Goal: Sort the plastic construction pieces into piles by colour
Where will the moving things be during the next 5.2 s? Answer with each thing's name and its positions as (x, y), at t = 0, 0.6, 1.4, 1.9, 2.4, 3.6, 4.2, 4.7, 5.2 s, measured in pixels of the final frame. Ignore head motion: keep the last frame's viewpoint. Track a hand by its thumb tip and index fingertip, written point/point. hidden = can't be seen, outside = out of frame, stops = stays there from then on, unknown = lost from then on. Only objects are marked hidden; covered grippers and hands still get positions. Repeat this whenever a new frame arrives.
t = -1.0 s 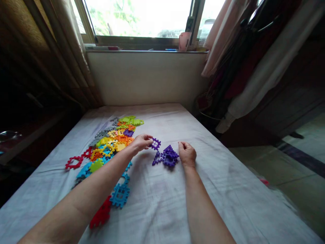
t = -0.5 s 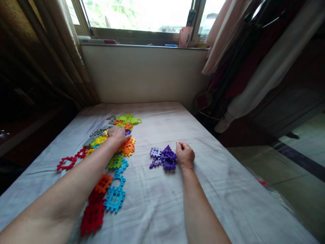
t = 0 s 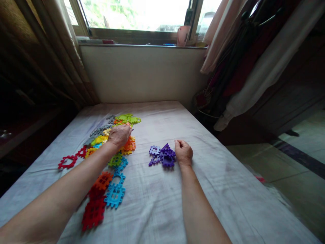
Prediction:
solid purple tile: (130, 130) (152, 152) (152, 152) (152, 152) (152, 152) (160, 147) (163, 147) hidden hidden
bunch of purple tiles: (167, 157) (162, 157) (183, 152) (183, 152) (183, 152) (177, 147) (177, 145) (173, 125) (171, 121)
solid lime green tile: (87, 170) (87, 170) (87, 170) (87, 170) (106, 180) (107, 183) stops
left hand: (132, 131)/(130, 134) (141, 148)/(143, 148) (78, 170)/(82, 164) (90, 178)/(94, 171) (84, 175)/(89, 173) (86, 175)/(91, 168) stops
right hand: (176, 141)/(174, 143) (161, 144)/(161, 139) (144, 145)/(146, 139) (115, 154)/(114, 151) (118, 160)/(116, 155) (170, 146)/(174, 141) (166, 149)/(175, 140) (168, 126)/(174, 123) (168, 121)/(175, 116)

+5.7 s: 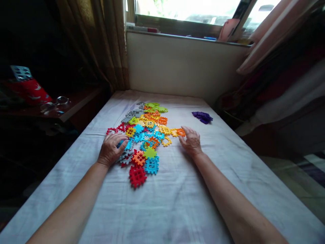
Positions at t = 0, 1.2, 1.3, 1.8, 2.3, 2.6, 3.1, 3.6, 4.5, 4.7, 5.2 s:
blue window tile: (151, 165) (151, 165) (151, 165) (154, 161) (170, 159) (190, 153) (190, 152) (191, 152) (191, 152) (191, 152) hidden
blue arch tile: hidden hidden hidden hidden (182, 155) (193, 146) (192, 149) (191, 150) (191, 150) (191, 150) hidden
small blue lattice tile: (159, 136) (189, 150) (188, 153) (192, 154) (192, 154) hidden hidden hidden hidden hidden hidden
small blue tile: hidden hidden hidden hidden hidden hidden hidden hidden (163, 150) (163, 151) (189, 146)
red window tile: (138, 176) (142, 159) (142, 161) (142, 161) (142, 161) (142, 161) (142, 161) (142, 161) hidden hidden hidden
left hand: (127, 142)/(128, 141) (142, 167)/(145, 161) (141, 167)/(144, 162) (141, 165)/(144, 162) (141, 165)/(144, 163) (139, 164)/(142, 162) (137, 162)/(140, 160) (139, 163)/(141, 160) (139, 164)/(142, 160) (142, 168)/(145, 159) (141, 167)/(144, 160)
right hand: (180, 136)/(180, 128) (195, 146)/(191, 144) (192, 146)/(190, 143) (155, 160)/(158, 155) (174, 155)/(175, 152) (194, 146)/(196, 145) (189, 150)/(191, 144) (152, 158)/(150, 154) (161, 155)/(160, 146) (162, 157)/(161, 147) (185, 150)/(189, 142)

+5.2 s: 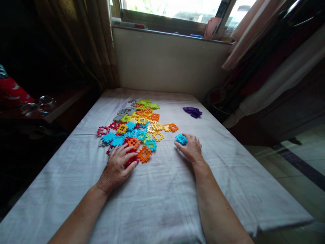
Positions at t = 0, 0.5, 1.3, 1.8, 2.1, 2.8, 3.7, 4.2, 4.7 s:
blue lattice tile: (151, 145) (151, 145) (183, 134) (179, 140) (181, 139) hidden hidden hidden hidden
blue openwork tile: hidden hidden hidden (142, 136) (142, 136) (183, 136) (181, 136) (181, 136) hidden
right hand: (177, 143)/(180, 135) (176, 136)/(177, 131) (185, 134)/(182, 133) (173, 140)/(174, 138) (144, 141)/(143, 135) (183, 137)/(185, 134) (142, 138)/(141, 134) (143, 145)/(141, 140) (145, 135)/(145, 135)

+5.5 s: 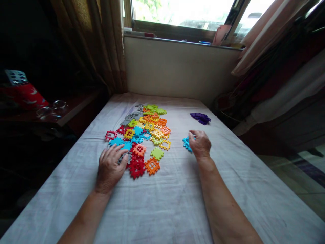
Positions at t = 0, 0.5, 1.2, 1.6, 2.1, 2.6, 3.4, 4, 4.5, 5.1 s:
solid blue tile: (126, 145) (124, 147) (164, 139) (197, 144) (197, 144) hidden hidden hidden hidden hidden
solid blue tile: (117, 142) (117, 142) (117, 142) (117, 142) (117, 142) (127, 142) (195, 136) (197, 147) stops
blue frame tile: hidden hidden hidden hidden hidden hidden hidden hidden (147, 135) (149, 127)
left hand: (127, 155)/(128, 152) (116, 153)/(114, 146) (115, 152)/(114, 146) (115, 149)/(110, 142) (119, 147)/(113, 141) (125, 149)/(121, 139) (142, 157)/(143, 144) (128, 150)/(128, 142) (129, 152)/(130, 150) (129, 151)/(130, 150)
right hand: (190, 134)/(188, 133) (130, 150)/(126, 147) (171, 135)/(167, 133) (205, 141)/(202, 140) (203, 141)/(200, 141) (184, 142)/(181, 142) (198, 137)/(196, 133) (207, 141)/(205, 140) (157, 135)/(154, 131) (155, 128)/(157, 129)

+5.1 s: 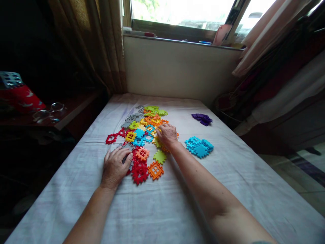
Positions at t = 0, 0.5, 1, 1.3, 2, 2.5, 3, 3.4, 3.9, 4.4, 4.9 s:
blue frame tile: (150, 129) (156, 126) (200, 138) (199, 140) (199, 141) hidden hidden hidden hidden hidden hidden
blue frame tile: (148, 138) (148, 138) (148, 138) (148, 138) (148, 140) (174, 129) (199, 138) hidden hidden hidden hidden
solid blue tile: (140, 134) (140, 134) (140, 134) (140, 134) (140, 134) (140, 134) (140, 134) (140, 134) (140, 134) (140, 134) (153, 133)
yellow window tile: hidden hidden hidden hidden hidden (177, 139) (177, 139) (188, 148) (164, 148) (152, 147) (152, 147)
right hand: (157, 130)/(159, 130) (160, 127)/(159, 124) (207, 137)/(203, 134) (207, 138)/(200, 135) (151, 144)/(151, 142) (182, 130)/(178, 130) (203, 136)/(200, 136) (189, 147)/(190, 147) (169, 146)/(167, 142) (150, 137)/(149, 135) (153, 137)/(154, 131)

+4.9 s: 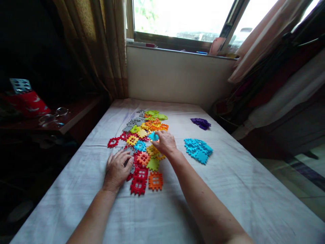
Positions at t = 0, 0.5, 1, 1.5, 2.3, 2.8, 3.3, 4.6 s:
solid blue tile: (154, 137) (196, 143) (197, 146) (197, 146) hidden hidden hidden hidden
blue ring tile: (140, 146) (140, 146) (139, 145) (142, 143) (195, 145) (195, 146) (195, 146) hidden
small blue openwork tile: hidden hidden hidden hidden (142, 146) (139, 147) (150, 139) hidden
bunch of blue tiles: (199, 150) (199, 150) (199, 150) (199, 150) (199, 150) (199, 150) (199, 150) (181, 117)
right hand: (154, 141)/(155, 135) (190, 145)/(189, 139) (139, 149)/(142, 146) (147, 145)/(142, 139) (190, 151)/(186, 145) (141, 150)/(141, 148) (154, 139)/(153, 136) (174, 122)/(180, 117)

